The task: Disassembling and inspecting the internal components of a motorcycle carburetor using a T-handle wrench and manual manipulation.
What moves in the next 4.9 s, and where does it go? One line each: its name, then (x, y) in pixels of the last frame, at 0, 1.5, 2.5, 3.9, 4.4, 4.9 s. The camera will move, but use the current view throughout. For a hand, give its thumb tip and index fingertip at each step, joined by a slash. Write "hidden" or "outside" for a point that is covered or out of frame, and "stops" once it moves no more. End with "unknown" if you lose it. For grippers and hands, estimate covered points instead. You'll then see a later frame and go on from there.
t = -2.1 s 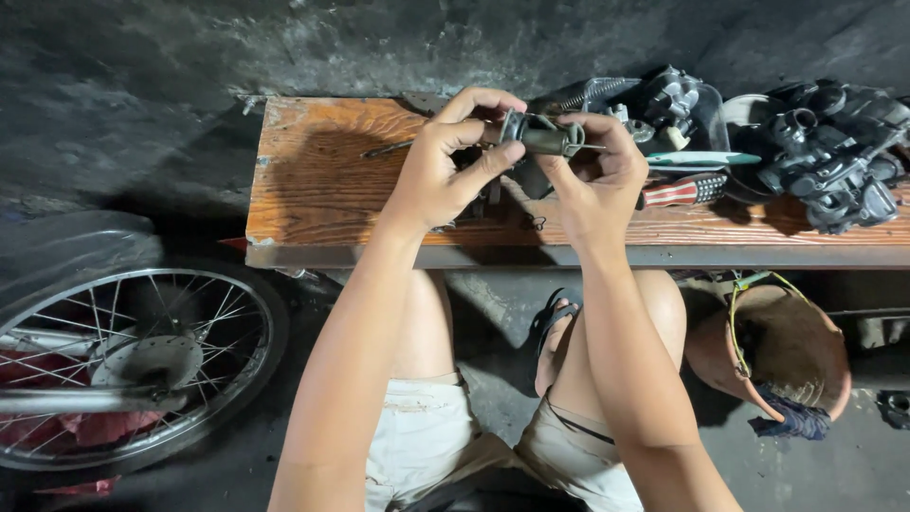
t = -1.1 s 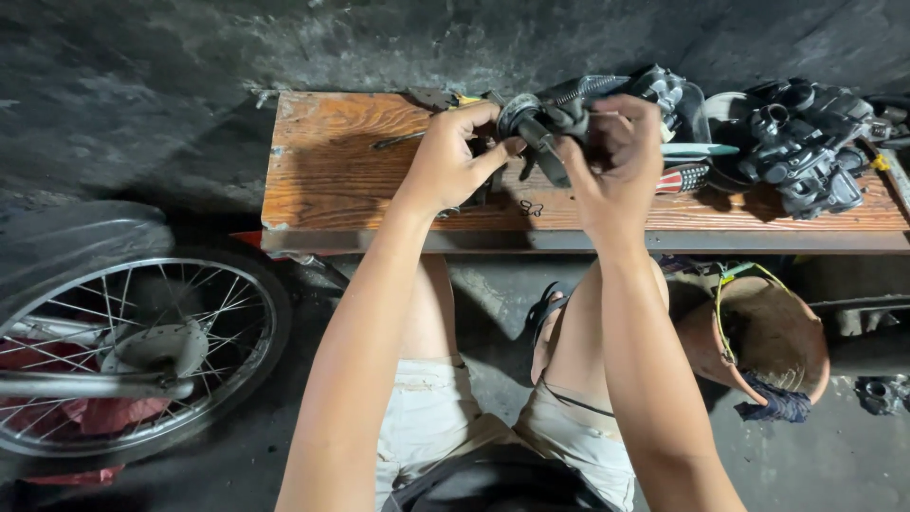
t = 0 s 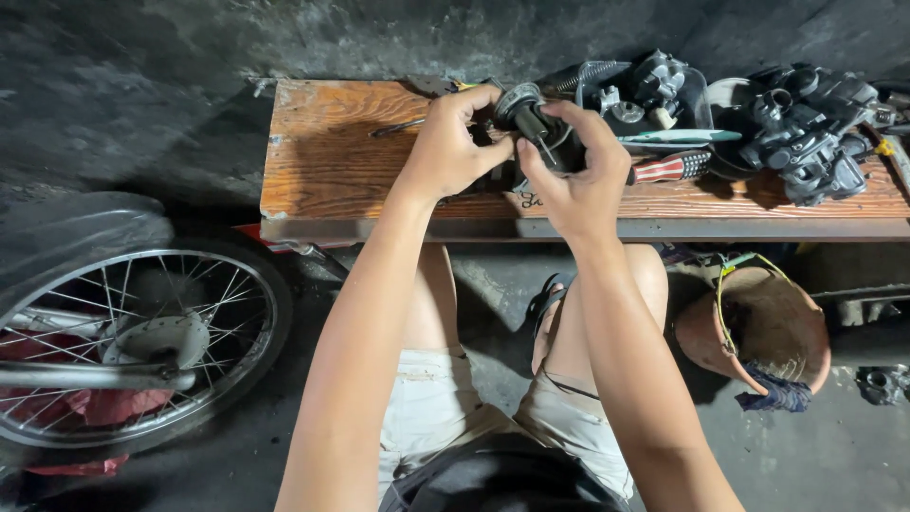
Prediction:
carburetor slide with black rubber diaphragm and needle: (526, 115) (537, 114) (531, 114) (501, 141) (518, 165) (529, 192)
gray cloth rag: (559, 144) (558, 145) (536, 149) (543, 148) (552, 177) (565, 193)
left hand: (511, 136)/(508, 134) (527, 125)/(529, 126) (509, 122)/(530, 98) (504, 169)/(512, 114) (498, 185)/(540, 122) (513, 187)/(551, 115)
right hand: (528, 139)/(545, 111) (536, 129)/(548, 110) (534, 141)/(541, 131) (572, 132)/(546, 120) (555, 144)/(525, 150) (536, 147)/(536, 177)

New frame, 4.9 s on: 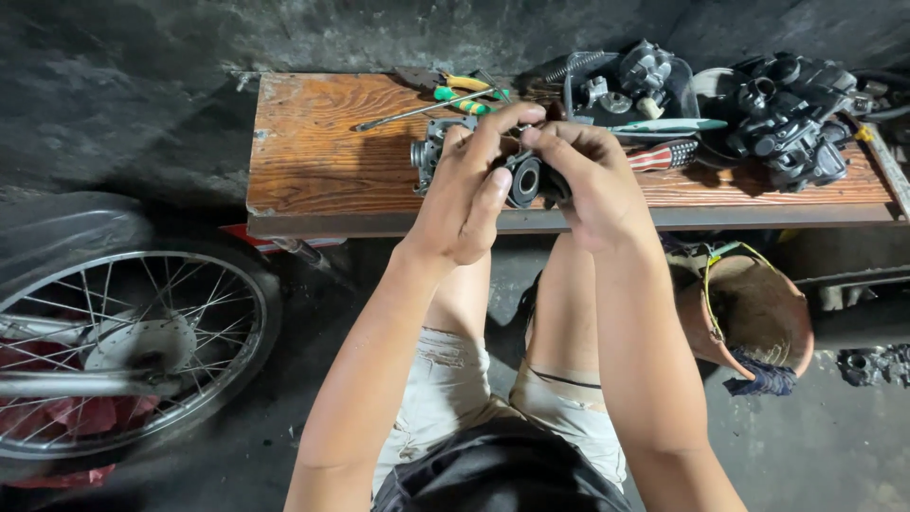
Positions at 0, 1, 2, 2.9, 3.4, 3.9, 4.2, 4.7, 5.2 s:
carburetor slide with black rubber diaphragm and needle: (520, 179) (533, 154) (512, 87) (528, 74) (532, 80) (529, 74) (514, 84) (545, 121) (542, 110)
gray cloth rag: (556, 181) (591, 158) (545, 111) (574, 125) (601, 110) (568, 144) (572, 106) (571, 113) (566, 119)
left hand: (505, 172)/(541, 99) (497, 153)/(509, 126) (481, 88)/(500, 47) (516, 93)/(506, 66) (543, 101)/(511, 90) (522, 98)/(513, 86) (515, 103)/(493, 91) (530, 141)/(521, 125) (537, 128)/(534, 105)
right hand: (527, 135)/(527, 165) (614, 115)/(608, 101) (498, 101)/(509, 55) (541, 95)/(552, 93) (566, 95)/(597, 79) (563, 88)/(574, 79) (603, 85)/(634, 50) (592, 80)/(589, 64) (565, 84)/(561, 63)

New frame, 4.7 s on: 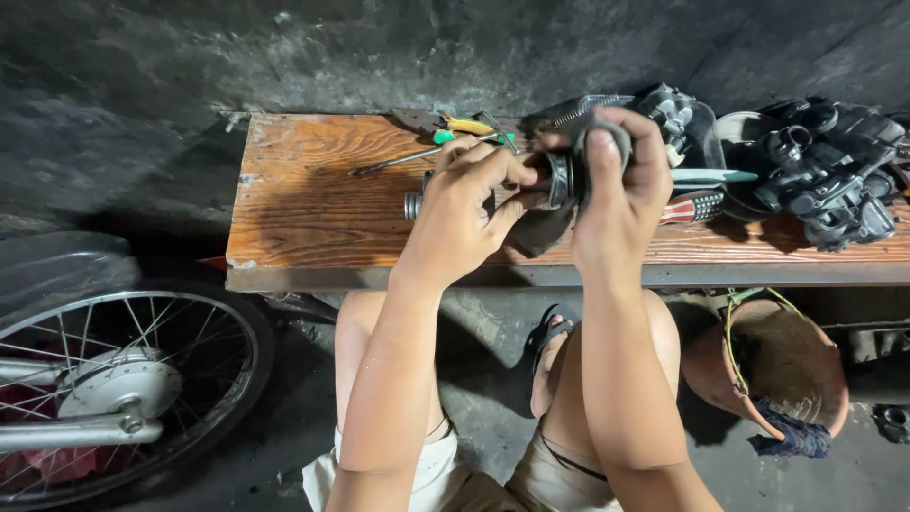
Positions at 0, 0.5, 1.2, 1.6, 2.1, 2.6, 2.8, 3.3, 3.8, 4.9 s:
carburetor slide with black rubber diaphragm and needle: (553, 179) (550, 173) (525, 146) (525, 147) (522, 149) (506, 147) (510, 150) (467, 116) (482, 123) (495, 165)
gray cloth rag: (583, 171) (577, 183) (556, 197) (555, 199) (549, 203) (553, 195) (549, 193) (559, 167) (530, 151) (475, 110)
left hand: (535, 200)/(525, 184) (543, 192)/(540, 167) (514, 159)/(518, 128) (514, 152)/(519, 127) (512, 159)/(516, 128) (498, 165)/(491, 129) (506, 170)/(498, 135) (457, 143)/(449, 106) (473, 150)/(469, 110) (477, 175)/(494, 150)
right hand: (607, 136)/(604, 118) (576, 145)/(572, 121) (549, 161)/(557, 148) (556, 162)/(555, 148) (559, 159)/(552, 146) (570, 152)/(565, 135) (563, 150)/(561, 133) (602, 131)/(611, 122) (529, 169)/(547, 158) (516, 178)/(516, 146)

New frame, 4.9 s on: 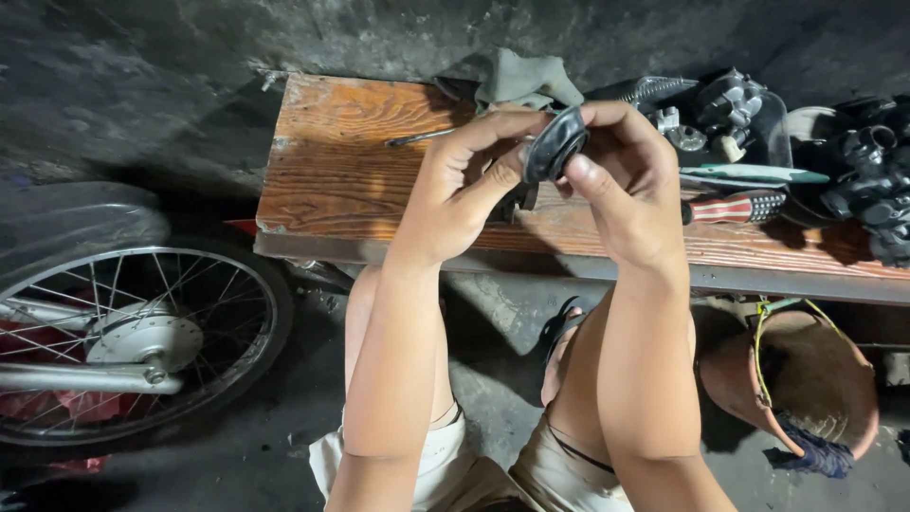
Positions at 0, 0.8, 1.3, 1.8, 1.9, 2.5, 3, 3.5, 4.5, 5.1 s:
carburetor slide with black rubber diaphragm and needle: (550, 145) (593, 128) (604, 138) (594, 140) (585, 141) (565, 133) (606, 129) (641, 143) (585, 176) (581, 181)
silver metal carburetor body: (508, 193) (508, 193) (508, 193) (508, 193) (508, 193) (508, 193) (507, 183) (496, 131) (514, 162) (510, 167)
left hand: (531, 153)/(552, 128) (570, 147)/(597, 136) (577, 155)/(596, 161) (574, 161)/(570, 167) (576, 166)/(564, 172) (544, 147)/(557, 154) (504, 228)/(513, 145) (445, 105)/(468, 69) (504, 121)/(507, 110) (501, 117)/(517, 113)
right hand: (572, 160)/(573, 125) (603, 146)/(629, 154) (615, 153)/(632, 165) (588, 152)/(624, 172) (587, 154)/(619, 174) (567, 147)/(597, 149) (614, 132)/(622, 121) (652, 143)/(650, 134) (598, 169)/(584, 146) (584, 175)/(604, 132)

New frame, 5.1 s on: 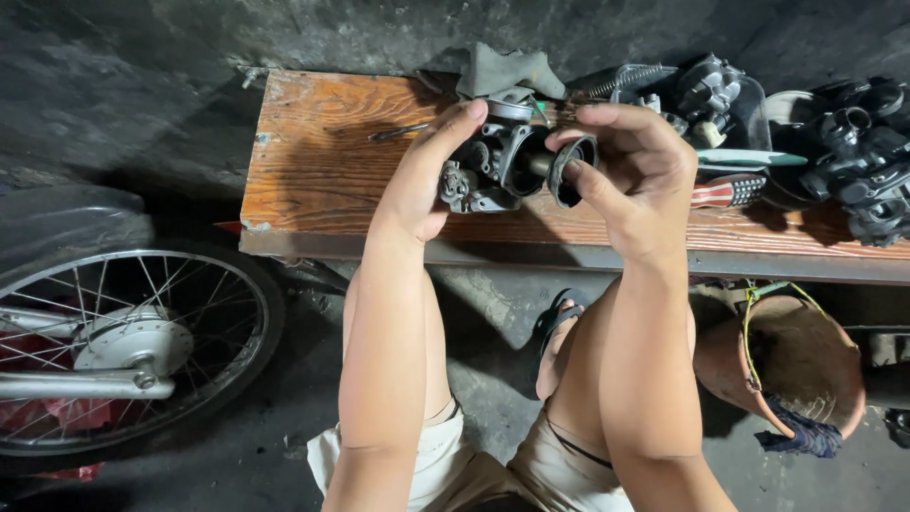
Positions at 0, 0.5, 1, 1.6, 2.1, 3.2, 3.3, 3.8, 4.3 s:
carburetor slide with black rubber diaphragm and needle: (562, 168) (558, 165) (548, 158) (542, 143) (543, 145) (535, 142) (536, 142) (540, 143) (526, 146)
silver metal carburetor body: (492, 156) (495, 156) (494, 151) (492, 141) (495, 142) (498, 142) (499, 142) (506, 145) (506, 147)
left hand: (481, 106)/(497, 103) (488, 111)/(494, 107) (485, 106)/(486, 102) (476, 103)/(471, 91) (481, 104)/(477, 92) (493, 106)/(494, 88) (492, 105)/(491, 89) (487, 100)/(498, 82) (472, 94)/(515, 102)
right hand: (564, 162)/(583, 118) (567, 160)/(588, 104) (559, 145)/(592, 136) (551, 154)/(544, 149) (552, 153)/(545, 150) (540, 143)/(531, 144) (540, 144)/(533, 146) (540, 147)/(533, 142) (552, 145)/(541, 122)

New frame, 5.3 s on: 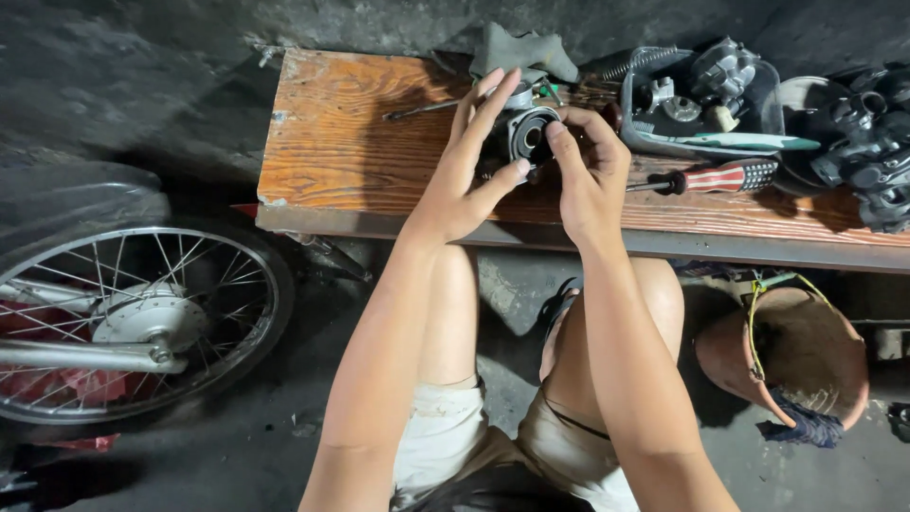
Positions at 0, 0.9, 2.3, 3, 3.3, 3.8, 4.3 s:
left hand: (526, 161)/(515, 78) (496, 157)/(518, 95) (500, 157)/(526, 101) (495, 153)/(514, 92) (493, 135)/(513, 90) (501, 134)/(513, 92) (523, 147)/(526, 107)
right hand: (555, 125)/(550, 122) (537, 139)/(537, 110) (531, 139)/(536, 111) (521, 149)/(537, 109) (515, 154)/(539, 107) (518, 152)/(537, 108) (544, 130)/(536, 113)

